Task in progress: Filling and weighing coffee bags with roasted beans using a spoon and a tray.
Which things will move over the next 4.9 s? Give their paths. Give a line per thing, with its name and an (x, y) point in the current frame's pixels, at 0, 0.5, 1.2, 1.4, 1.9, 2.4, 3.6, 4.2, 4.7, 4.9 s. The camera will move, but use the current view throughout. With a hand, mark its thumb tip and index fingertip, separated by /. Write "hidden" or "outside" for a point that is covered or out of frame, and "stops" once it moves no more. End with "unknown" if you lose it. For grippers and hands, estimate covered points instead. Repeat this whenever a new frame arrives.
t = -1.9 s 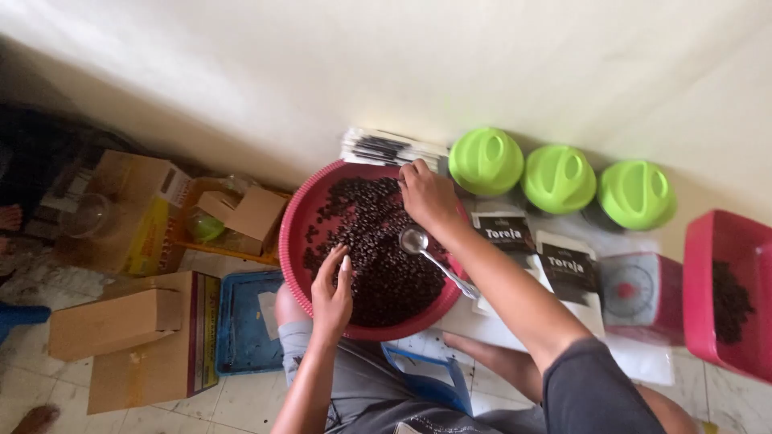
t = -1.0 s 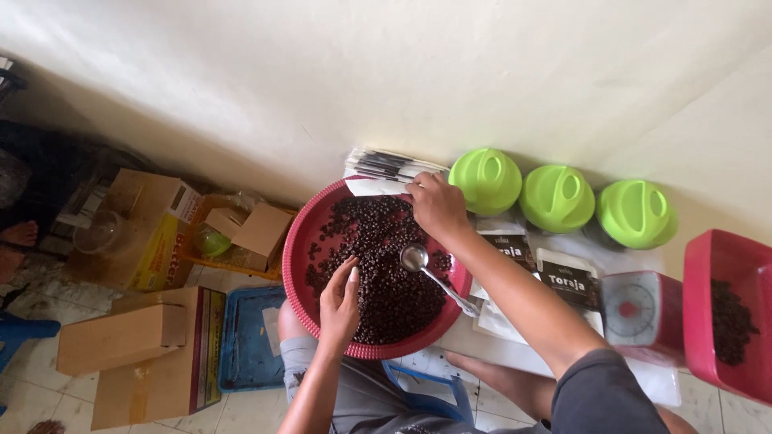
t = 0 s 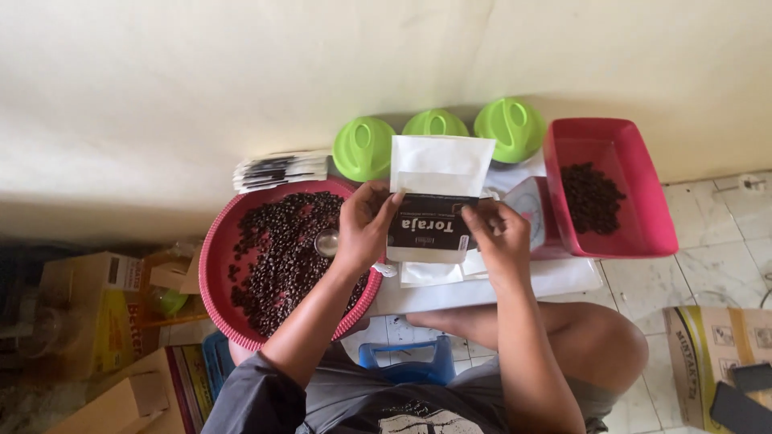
white and black Toraja coffee pouch: (435, 199) (450, 194) (444, 203) (432, 197) (418, 214) (432, 218) (443, 220) (426, 207) (431, 216) (427, 214)
left hand: (402, 195)/(400, 192) (434, 200)/(428, 195) (458, 244)/(452, 205) (432, 239)/(435, 209) (432, 243)/(416, 209) (431, 239)/(426, 225) (422, 250)/(418, 264) (424, 239)/(418, 255) (433, 250)/(425, 262) (440, 254)/(428, 249)
right hand: (467, 210)/(473, 212) (483, 207)/(487, 210) (462, 226)/(457, 232) (435, 237)/(437, 214) (419, 244)/(414, 224) (431, 235)/(430, 245) (451, 243)/(451, 259) (429, 236)/(433, 225) (438, 235)/(441, 223) (443, 240)/(438, 226)

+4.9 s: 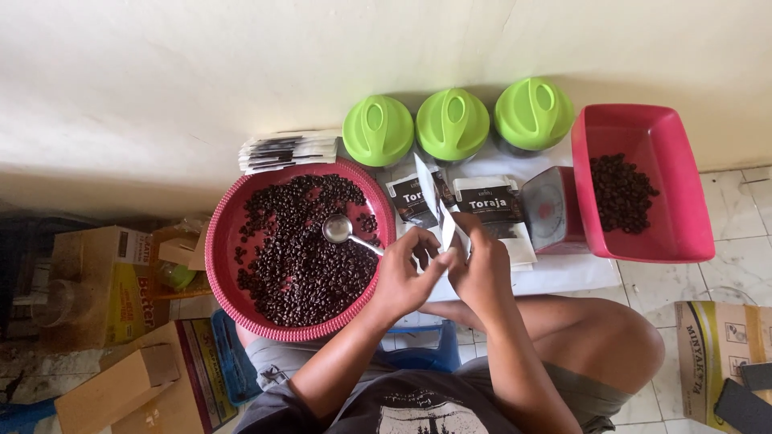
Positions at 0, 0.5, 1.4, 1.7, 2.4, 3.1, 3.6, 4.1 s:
white and black Toraja coffee pouch: (439, 209) (408, 227) (397, 224) (398, 222) (419, 228) (408, 225) (430, 217) (431, 225)
left hand: (451, 253)/(438, 246) (398, 208)/(412, 215) (378, 207)/(368, 212) (378, 209)/(371, 214) (378, 196)/(359, 196) (401, 192)/(372, 192) (421, 191)/(410, 184) (450, 282)/(450, 214)
right hand: (454, 238)/(450, 222) (447, 255)/(419, 242) (454, 243)/(462, 253) (444, 252)/(435, 251) (433, 250)/(434, 255) (405, 267)/(418, 256) (463, 244)/(459, 226) (456, 254)/(460, 230)

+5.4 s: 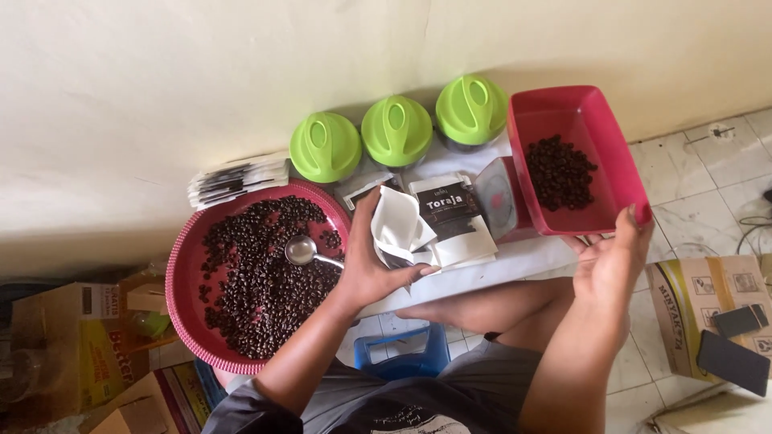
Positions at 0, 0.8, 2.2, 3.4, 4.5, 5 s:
white and black Toraja coffee pouch: (401, 231) (337, 255) (290, 255) (289, 260) stops
red rectangular weighing tray: (575, 160) (400, 207) (432, 190) (422, 192) (402, 194) (378, 174)
left hand: (427, 268)/(381, 190) (365, 284)/(352, 230) (338, 283)/(265, 220) (334, 287)/(261, 226) (331, 289)/(261, 230) (324, 285)/(256, 232)
right hand: (625, 209)/(630, 199) (429, 282)/(446, 218) (472, 210)/(482, 187) (463, 214)/(472, 186) (455, 206)/(457, 177) (427, 191)/(433, 155)

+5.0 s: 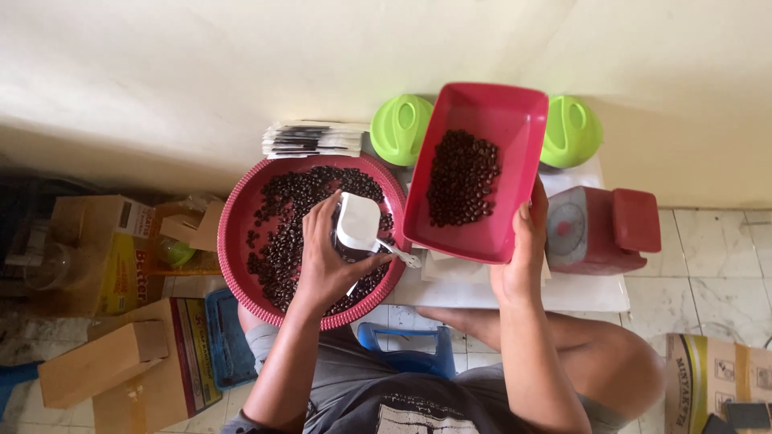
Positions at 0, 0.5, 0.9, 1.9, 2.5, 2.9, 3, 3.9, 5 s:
red rectangular weighing tray: (476, 172) (421, 138) (394, 133) (377, 137) (359, 139) (357, 139) (353, 139) (343, 149) (389, 134)
right hand: (525, 202)/(534, 168) (454, 180)/(485, 136) (415, 193)/(450, 137) (394, 220)/(431, 155) (385, 231)/(417, 167) (384, 235)/(416, 174) (381, 237)/(413, 178) (382, 241)/(412, 205) (407, 238)/(457, 191)

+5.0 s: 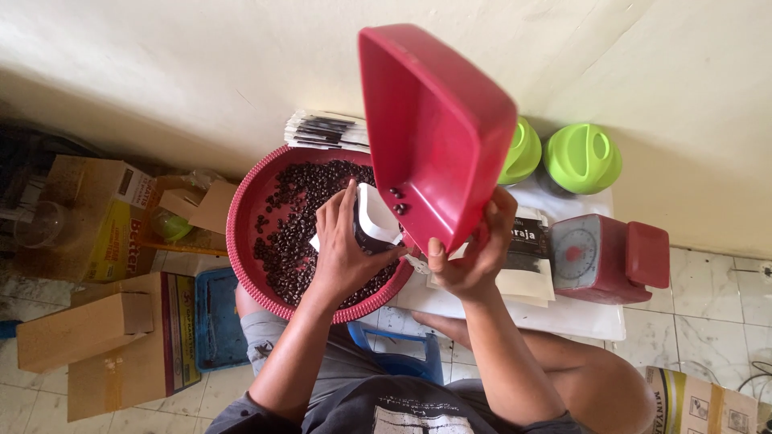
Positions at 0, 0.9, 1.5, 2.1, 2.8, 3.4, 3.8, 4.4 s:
white and black Toraja coffee pouch: (370, 223) (330, 215) (333, 219) (329, 222) (327, 221) (368, 220) (403, 218) (410, 218)
red rectangular weighing tray: (433, 139) (395, 165) (399, 172) (379, 182) (385, 176) (500, 202) (589, 239) (684, 263)
left hand: (408, 257)/(352, 181) (370, 237)/(294, 178) (373, 241)/(298, 181) (370, 243)/(293, 184) (367, 243)/(291, 185) (407, 246)/(340, 181) (437, 249)/(378, 179) (442, 245)/(392, 177)
right hand: (434, 243)/(496, 204) (406, 246)/(455, 221) (408, 251)/(460, 235) (401, 246)/(439, 240) (399, 244)/(443, 228) (487, 275)/(544, 228) (628, 317)/(649, 283) (737, 336)/(713, 303)

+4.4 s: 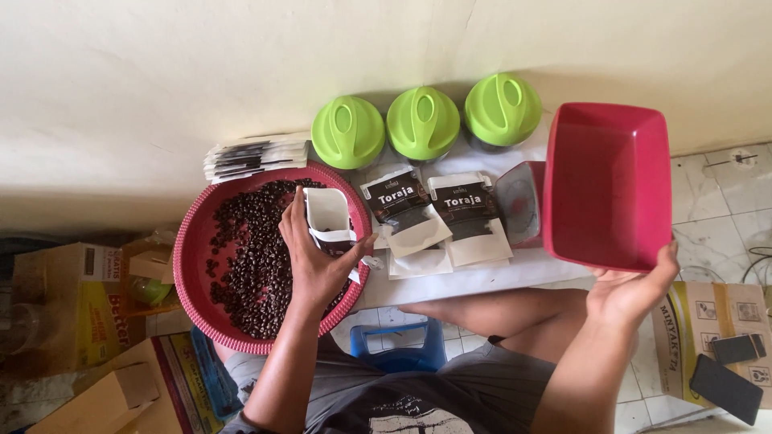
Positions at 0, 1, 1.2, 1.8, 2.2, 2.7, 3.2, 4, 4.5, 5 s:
white and black Toraja coffee pouch: (329, 223) (333, 226) (352, 232) (390, 239) (396, 249) (400, 252) (407, 257) (405, 266) (403, 274) (402, 280)
left hand: (370, 239)/(300, 189) (376, 243)/(302, 191) (393, 255)/(311, 196) (408, 259)/(388, 244) (407, 253)/(396, 252) (404, 250)/(399, 250) (395, 256)/(395, 260) (401, 258)/(398, 261) (400, 256)/(400, 249) (396, 256)/(392, 263)
right hand: (670, 245)/(645, 218) (580, 254)/(579, 249) (399, 277)/(406, 260) (421, 254)/(422, 258) (408, 252)/(406, 254) (407, 254)/(407, 253) (406, 253)/(411, 255) (400, 246)/(406, 254) (397, 249)/(404, 256) (400, 257)/(403, 266)

